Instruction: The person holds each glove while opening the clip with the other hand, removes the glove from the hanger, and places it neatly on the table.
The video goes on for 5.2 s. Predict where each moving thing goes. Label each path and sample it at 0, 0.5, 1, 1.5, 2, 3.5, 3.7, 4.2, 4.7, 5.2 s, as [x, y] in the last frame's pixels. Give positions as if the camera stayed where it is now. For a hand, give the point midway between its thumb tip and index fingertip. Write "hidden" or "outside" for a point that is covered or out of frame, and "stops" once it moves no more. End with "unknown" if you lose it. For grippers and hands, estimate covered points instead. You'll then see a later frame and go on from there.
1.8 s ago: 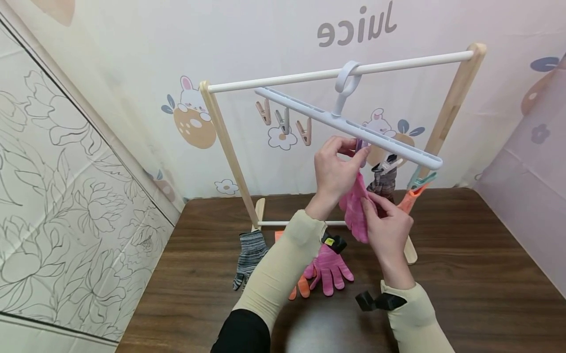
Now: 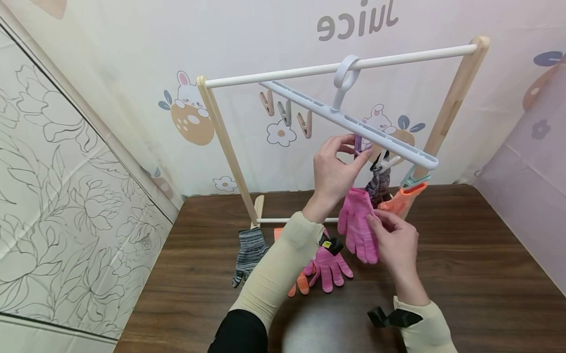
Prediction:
pink knit glove: [358, 224] [360, 228] [360, 235] [357, 243] [357, 247] [360, 257] stops
right hand: [380, 213] [379, 217] [377, 223] [373, 229] [373, 229] [378, 239] [376, 240] [378, 240] [382, 240] [382, 243]

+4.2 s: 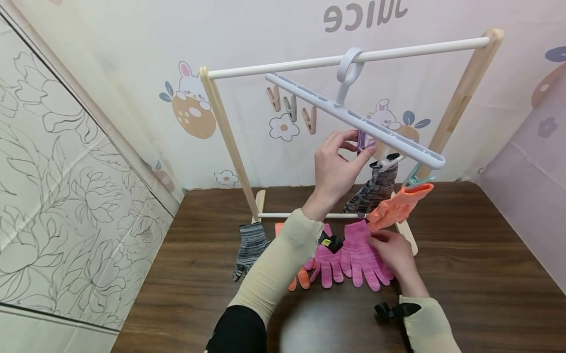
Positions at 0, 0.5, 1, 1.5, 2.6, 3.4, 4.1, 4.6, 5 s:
right hand: [380, 237] [384, 237] [384, 240] [374, 243] [375, 210] [384, 191] [380, 186] [381, 190] [384, 191]

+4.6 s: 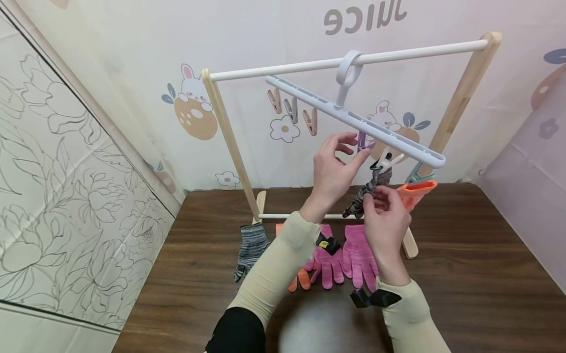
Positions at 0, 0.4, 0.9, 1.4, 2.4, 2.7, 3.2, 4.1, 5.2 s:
gray and black knit glove: [373, 184] [374, 184] [381, 183] [381, 186] [378, 190] [374, 193] [372, 196] [372, 199] [364, 217]
left hand: [374, 142] [374, 148] [394, 156] [404, 156] [402, 158] [401, 158] stops
right hand: [381, 191] [384, 192] [385, 193] [382, 193] [384, 192] [388, 193] [387, 195] [388, 198] [382, 208]

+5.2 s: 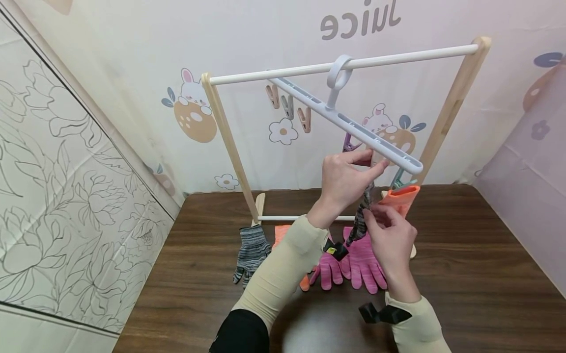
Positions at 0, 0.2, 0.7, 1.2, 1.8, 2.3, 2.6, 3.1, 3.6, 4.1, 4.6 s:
gray and black knit glove: [361, 218] [360, 222] [357, 228] [358, 236] [358, 238] [363, 239] [367, 239] [376, 238] [386, 239] [398, 241] [401, 245]
pale blue clip hanger: [331, 114] [330, 114] [328, 113] [327, 113] [323, 115] [318, 115] [314, 114] [310, 114] stops
left hand: [394, 158] [393, 157] [393, 156] [391, 156] [387, 155] [383, 155] [379, 154] [377, 153] stops
right hand: [379, 209] [378, 211] [374, 217] [371, 222] [372, 224] [377, 226] [383, 225] [395, 225] [405, 227] [418, 224] [417, 225]

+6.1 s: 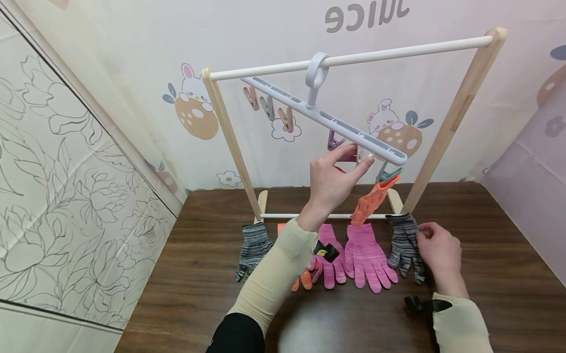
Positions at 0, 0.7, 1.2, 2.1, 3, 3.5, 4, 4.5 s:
gray and black knit glove: [404, 246] [400, 248] [401, 249] [421, 257] stops
right hand: [433, 231] [427, 233] [429, 231] [424, 226] [396, 217] [381, 211] [379, 202] [382, 198]

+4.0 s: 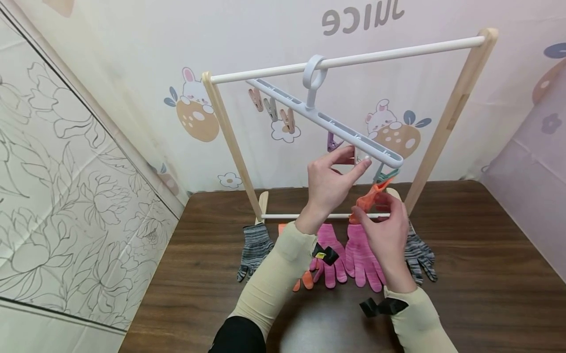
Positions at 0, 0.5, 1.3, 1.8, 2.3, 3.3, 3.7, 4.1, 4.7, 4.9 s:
orange knit glove: [370, 199] [370, 198] [373, 200] [372, 201] [371, 204] [362, 220] [361, 224] [369, 216] [362, 229] [362, 231]
left hand: [375, 155] [375, 155] [372, 155] [368, 159] [373, 170] [393, 178] stops
right hand: [377, 200] [381, 197] [386, 204] [385, 208] [384, 208] [376, 211] [377, 212] [379, 209] stops

